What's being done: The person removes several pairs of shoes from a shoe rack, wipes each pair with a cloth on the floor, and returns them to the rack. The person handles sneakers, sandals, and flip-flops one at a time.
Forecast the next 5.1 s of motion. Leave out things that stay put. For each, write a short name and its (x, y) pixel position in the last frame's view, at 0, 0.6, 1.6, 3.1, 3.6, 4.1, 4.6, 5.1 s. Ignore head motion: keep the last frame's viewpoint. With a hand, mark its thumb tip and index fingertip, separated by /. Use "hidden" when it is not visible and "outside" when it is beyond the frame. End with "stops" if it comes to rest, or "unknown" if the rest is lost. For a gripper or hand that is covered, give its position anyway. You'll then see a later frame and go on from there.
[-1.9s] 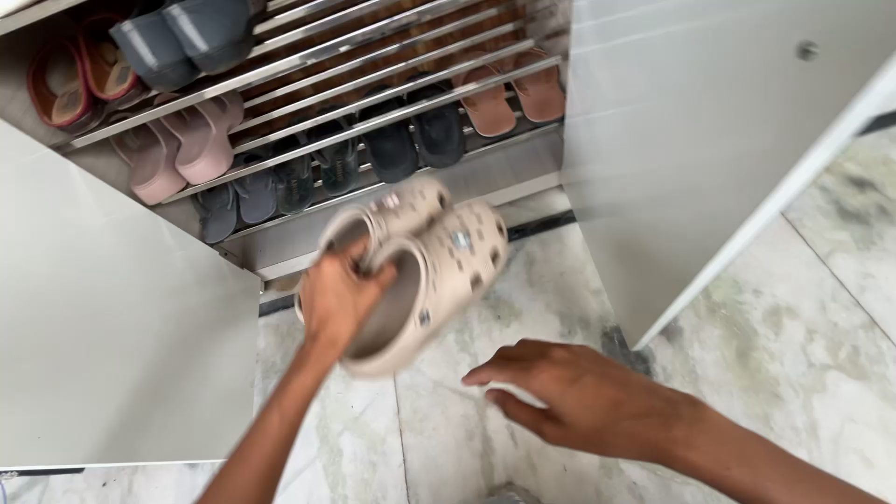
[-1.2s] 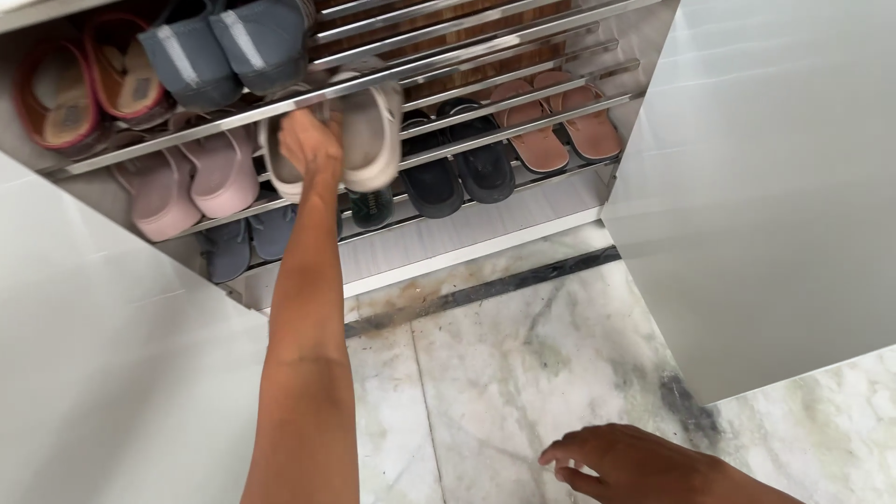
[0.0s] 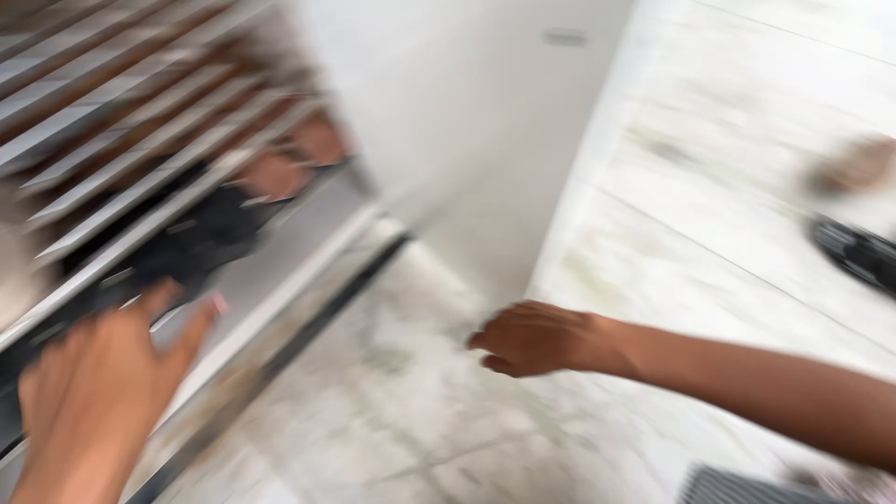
pair of lavender and white sneakers: hidden outside outside outside (874, 430) stops
brown embroidered flat shoe: hidden outside outside (855, 458) (706, 410) stops
pink flip-flop: hidden outside outside (823, 359) (714, 301) stops
left hand: (210, 319)/(165, 307) (888, 446)/(862, 429) (892, 425)/(876, 423) (843, 414)/(838, 407) outside outside outside outside
right hand: (485, 364)/(472, 347) (840, 481)/(822, 458) outside outside outside outside outside outside

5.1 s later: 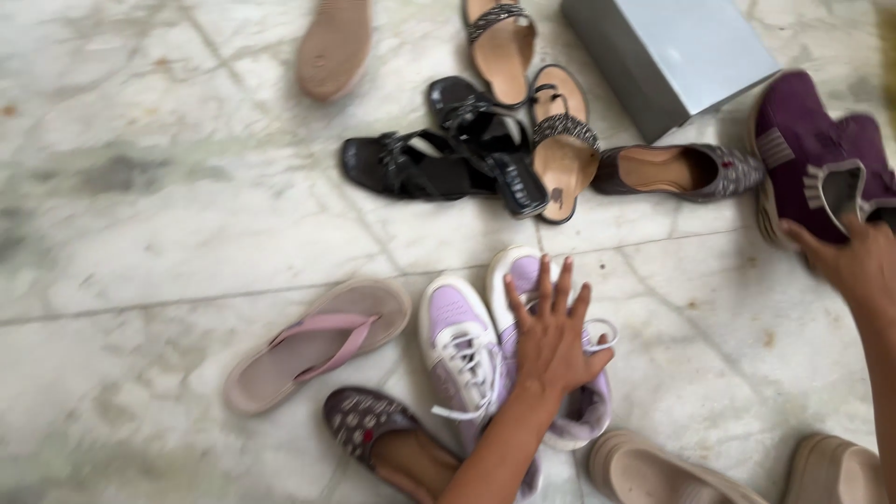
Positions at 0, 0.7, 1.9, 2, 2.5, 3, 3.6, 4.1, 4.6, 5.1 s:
dark purple sneaker: (801, 161) (641, 321) outside stops
dark purple sneaker: (871, 168) (712, 431) outside stops
brown embroidered flat shoe: (392, 445) (392, 445) (322, 474) (297, 501) (345, 466) (327, 447) (321, 435) (335, 439) (335, 434) (273, 344)
purple patterned cloth: outside outside outside outside outside outside (306, 471) (349, 499) (334, 391) hidden
left hand: (609, 349)/(585, 283) outside outside outside (275, 441)/(293, 406) (269, 445)/(289, 413) (259, 450)/(270, 408) (266, 423)/(282, 393) (265, 455)/(268, 407) outside/(74, 416)
right hand: (786, 238)/(841, 249) (641, 365)/(671, 315) outside outside outside outside/(270, 499) outside/(273, 484) outside (330, 451)/(323, 388) (255, 362)/(244, 324)

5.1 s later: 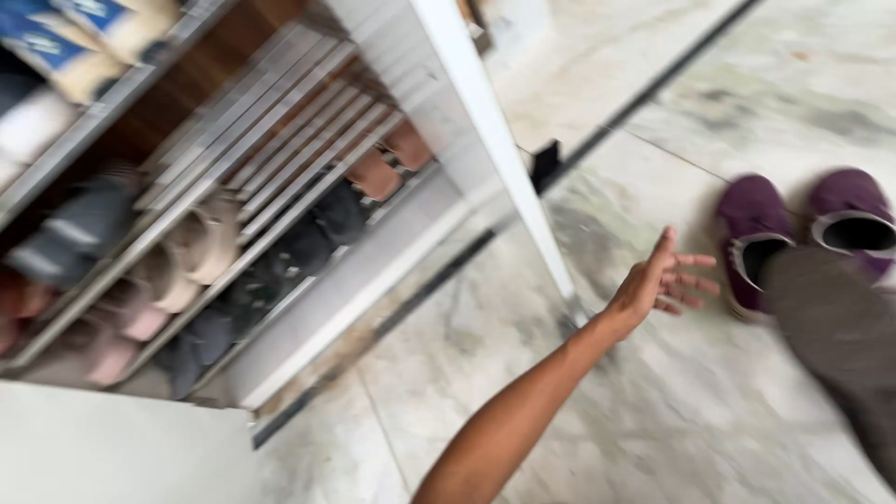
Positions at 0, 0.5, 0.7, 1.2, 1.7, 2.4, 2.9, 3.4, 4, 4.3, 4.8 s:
dark purple sneaker: (756, 238) (756, 238) (756, 238) (756, 238) (756, 238) (756, 238) (756, 238) (726, 242) (700, 223) (666, 251) (666, 251)
dark purple sneaker: (851, 221) (851, 221) (851, 221) (851, 221) (851, 221) (851, 221) (851, 221) (862, 228) (731, 250) stops
brown embroidered flat shoe: (833, 350) (819, 370) (813, 379) (799, 400) (754, 431) (781, 436) stops
brown embroidered flat shoe: outside outside outside outside outside outside outside outside outside (710, 396) (690, 411)
purple patterned cloth: hidden hidden hidden (886, 407) (886, 407) (886, 407) (886, 407) (886, 407) (886, 407) (886, 407) (842, 384)
left hand: (672, 244)/(710, 274) (679, 219)/(710, 253) (676, 240)/(696, 260) (628, 277)/(649, 296) (659, 310)/(664, 320) (748, 412)/(756, 394) (793, 345)/(836, 302) (761, 287)/(766, 262) (702, 287)/(706, 264) (678, 322)/(684, 301) (659, 362)/(710, 348)

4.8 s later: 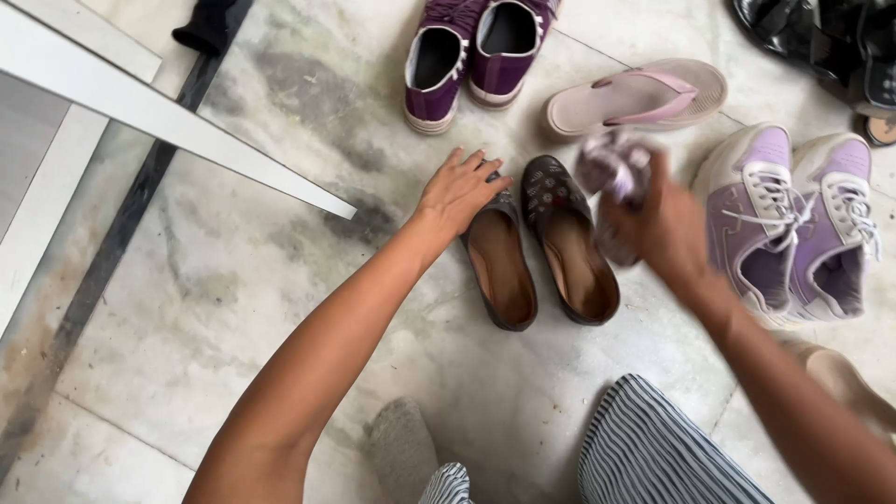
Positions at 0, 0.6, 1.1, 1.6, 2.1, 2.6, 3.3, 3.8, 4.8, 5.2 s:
brown embroidered flat shoe: (568, 241) (568, 241) (568, 241) (568, 241) (568, 241) (568, 241) (756, 114) (763, 185) (660, 178) (586, 204)
brown embroidered flat shoe: (498, 255) (501, 239) (498, 240) (500, 247) (491, 245) (490, 253) (415, 94) (380, 116) (477, 186) (537, 200)
purple patterned cloth: (616, 182) (510, 234) (507, 273) (512, 264) (542, 269) (709, 153) stops
left hand: (463, 207)/(506, 176) (469, 204)/(502, 177) (473, 201)/(501, 176) (472, 208)/(502, 178) (479, 200)/(504, 177) (496, 219)/(492, 194) (361, 100)/(399, 75) (314, 87)/(355, 78) (441, 142)/(470, 138) (474, 138)/(502, 144)
right hand: (605, 211)/(623, 168) (479, 244)/(480, 222) (532, 298)/(490, 270) (515, 282)/(486, 277) (536, 305)/(532, 298) (608, 237)/(594, 226) (803, 138)/(742, 118) (802, 190)/(773, 175) (720, 156)/(678, 135) (643, 160)/(611, 154)

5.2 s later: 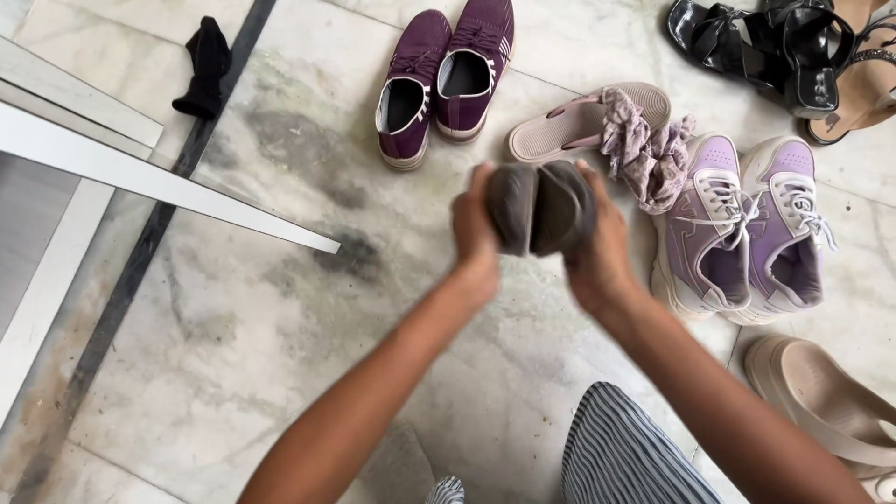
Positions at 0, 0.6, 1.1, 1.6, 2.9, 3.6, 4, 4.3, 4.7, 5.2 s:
brown embroidered flat shoe: (563, 207) (547, 256) (518, 243) (515, 254) (432, 366) outside outside outside outside outside
brown embroidered flat shoe: (512, 207) (454, 250) (462, 257) (461, 265) (364, 377) outside outside outside outside outside
left hand: (454, 159)/(482, 162) (495, 233)/(462, 230) (515, 320)/(497, 311) (499, 278)/(487, 292) (416, 370)/(395, 399) outside outside outside outside outside
right hand: (608, 162)/(580, 160) (559, 245)/(565, 230) (524, 301)/(520, 280) (522, 318)/(509, 301) (430, 377)/(423, 348) outside/(239, 479) (183, 494)/(244, 449) (207, 440)/(249, 416) (192, 444)/(230, 424) (338, 358)/(341, 337)

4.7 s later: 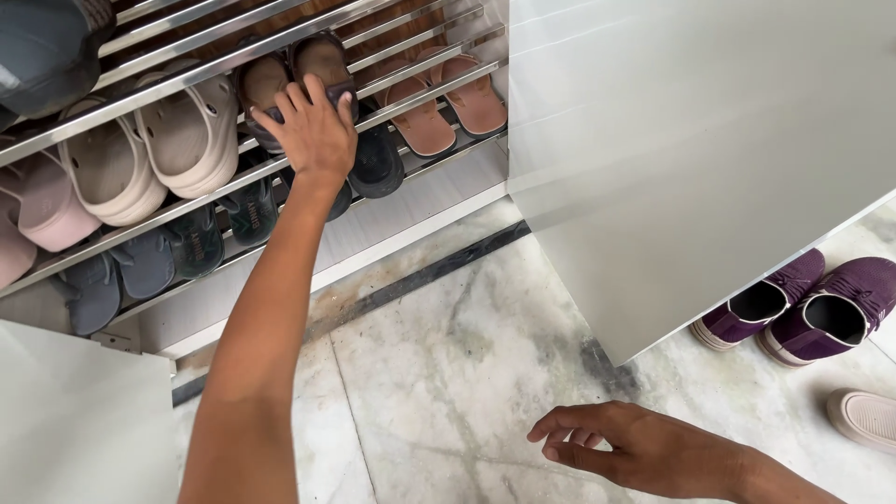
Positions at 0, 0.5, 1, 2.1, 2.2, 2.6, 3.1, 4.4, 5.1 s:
dark purple sneaker: (832, 311) (832, 311) (847, 349) (778, 424) (783, 435) (760, 434) (776, 446) (787, 457) (789, 458)
brown embroidered flat shoe: (325, 73) (344, 87) hidden hidden hidden hidden hidden hidden hidden
brown embroidered flat shoe: (266, 92) (293, 107) hidden hidden hidden hidden hidden hidden hidden
black insole: hidden hidden hidden hidden hidden hidden (727, 483) (753, 499) outside
left hand: (345, 98)/(311, 84) (447, 182)/(429, 142) (759, 398)/(773, 375) (706, 489)/(706, 459) outside/(714, 469) outside/(704, 493) outside (756, 476)/(732, 500) (755, 490)/(742, 442)
right hand: (547, 449)/(530, 448) (677, 483)/(647, 460) outside/(795, 500) outside outside outside outside outside outside

